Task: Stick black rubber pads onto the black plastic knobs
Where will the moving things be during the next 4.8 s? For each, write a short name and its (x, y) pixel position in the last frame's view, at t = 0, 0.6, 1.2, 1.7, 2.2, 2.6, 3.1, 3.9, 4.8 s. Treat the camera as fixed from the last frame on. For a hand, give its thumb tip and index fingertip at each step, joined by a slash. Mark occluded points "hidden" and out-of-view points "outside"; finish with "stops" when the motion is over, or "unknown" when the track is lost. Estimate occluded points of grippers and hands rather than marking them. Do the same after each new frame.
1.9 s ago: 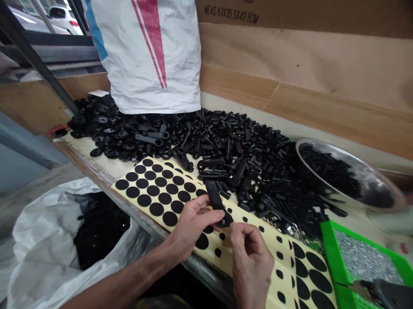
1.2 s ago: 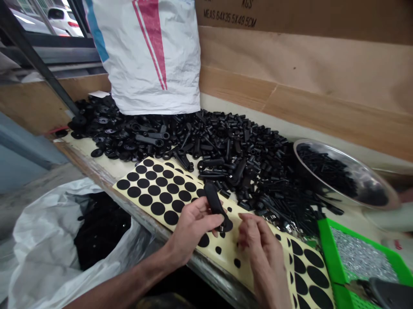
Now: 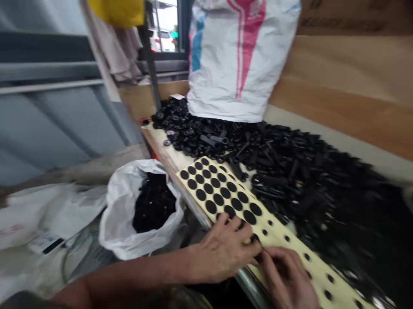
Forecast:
black plastic lever knob: hidden hidden hidden (316, 196) (364, 238) (309, 231) (301, 231) (305, 231) (305, 230)
round black rubber pad: (256, 240) (280, 251) (307, 257) (368, 281) (402, 265) (370, 251) (307, 250) (309, 249) (306, 247)
left hand: (256, 259)/(254, 246) (269, 242)/(269, 249) (307, 257)/(304, 262) (315, 210)/(309, 196) (374, 255)/(348, 233) (313, 229)/(311, 231) (305, 227)/(302, 229) (310, 229)/(306, 231) (313, 237)/(308, 229)
right hand: (264, 256)/(265, 257) (294, 262)/(290, 266) (332, 268)/(319, 273) (377, 305)/(376, 306) (339, 265)/outside (349, 276)/(363, 266) (328, 263)/(317, 283) (321, 260)/(317, 279) (316, 257)/(305, 266)

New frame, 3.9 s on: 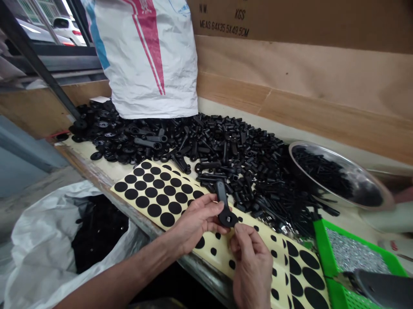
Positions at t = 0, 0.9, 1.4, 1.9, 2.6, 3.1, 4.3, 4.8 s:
black plastic lever knob: (224, 205) (222, 205) (211, 205) (127, 208) hidden hidden hidden hidden
round black rubber pad: (228, 219) (226, 219) (217, 222) hidden hidden hidden hidden hidden
left hand: (225, 203)/(226, 204) (225, 209)/(225, 203) (216, 215)/(216, 201) (132, 215)/(134, 207) (188, 264)/(195, 241) (188, 242)/(190, 247) (196, 174)/(199, 169) (210, 166)/(215, 160)
right hand: (236, 224)/(236, 240) (233, 223)/(231, 233) (233, 223)/(231, 226) (219, 235)/(215, 228) (201, 248)/(199, 251) (203, 257)/(204, 264) unknown

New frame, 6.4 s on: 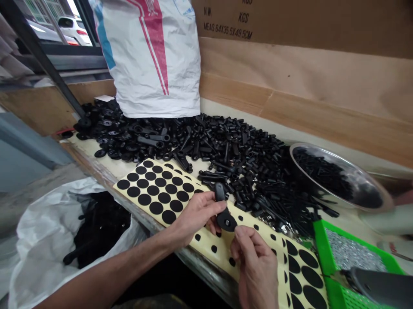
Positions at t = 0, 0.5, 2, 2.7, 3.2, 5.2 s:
left hand: (230, 202)/(229, 209) (230, 203)/(228, 209) (231, 201)/(229, 208) (230, 200)/(229, 207) (228, 219)/(227, 207) (211, 194)/(214, 196)
right hand: (238, 227)/(235, 241) (237, 225)/(235, 241) (237, 224)/(237, 238) (236, 224)/(235, 235) (231, 224)/(232, 237) (249, 284)/(241, 272)

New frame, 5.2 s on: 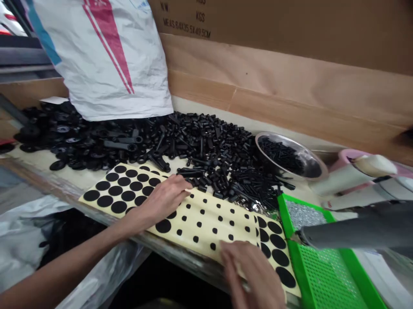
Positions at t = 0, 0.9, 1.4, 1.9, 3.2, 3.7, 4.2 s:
black plastic lever knob: hidden hidden hidden hidden (229, 199) (201, 201) (203, 203)
round black rubber pad: (177, 190) (177, 190) (175, 193) (179, 194) (274, 186) (231, 208) (208, 214)
left hand: (189, 190)/(192, 191) (177, 203)/(184, 197) (178, 204)/(183, 198) (181, 194)/(182, 197) (228, 192)/(234, 196) (204, 202)/(211, 200) (204, 202)/(212, 201)
right hand: (226, 263)/(218, 254) (189, 194)/(189, 196) (186, 196)/(186, 201) (193, 197)/(191, 198) (234, 216)/(262, 197) (239, 216)/(239, 222) (221, 217)/(220, 230)

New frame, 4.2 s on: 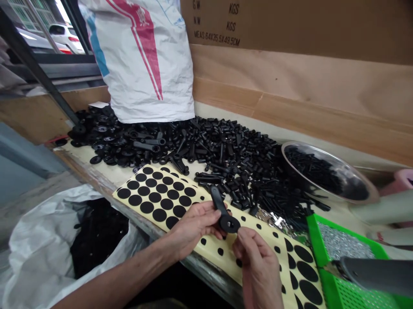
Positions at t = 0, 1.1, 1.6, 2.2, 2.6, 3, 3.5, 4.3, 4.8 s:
black plastic lever knob: (222, 211) (223, 208) (222, 206) (222, 213) (221, 215) (212, 216) (88, 206) hidden hidden
round black rubber pad: (230, 224) (230, 221) (230, 221) (230, 228) (228, 229) (219, 231) hidden hidden hidden
left hand: (225, 210)/(232, 210) (228, 208)/(234, 206) (231, 216)/(233, 205) (229, 219)/(232, 215) (227, 220)/(230, 219) (220, 223)/(223, 223) (87, 210)/(87, 203) (190, 218)/(198, 209) (189, 209)/(191, 212)
right hand: (241, 228)/(239, 243) (238, 226)/(238, 235) (237, 225)/(236, 234) (250, 226)/(252, 218) (235, 234)/(233, 227) (233, 230)/(226, 228) (219, 224)/(216, 219) (203, 209)/(200, 210) (202, 210)/(201, 217)

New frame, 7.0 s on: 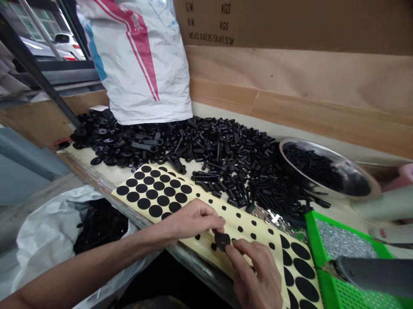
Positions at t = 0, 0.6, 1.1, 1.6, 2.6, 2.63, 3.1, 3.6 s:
round black rubber pad: (223, 241) (231, 246) (232, 247) (235, 241) (245, 242) (244, 242) (242, 253) (237, 259)
left hand: (228, 222)/(226, 237) (220, 208)/(222, 213) (233, 243)/(233, 243) (233, 229)/(233, 232) (235, 240)/(243, 249) (233, 237)/(241, 247) (229, 215)/(237, 219) (239, 248)/(250, 254)
right hand: (242, 254)/(227, 250) (251, 257)/(236, 251) (242, 259)/(233, 252) (245, 252)/(241, 245) (243, 242)/(248, 247) (242, 243)/(247, 248) (243, 255)/(253, 261) (242, 259)/(244, 262)

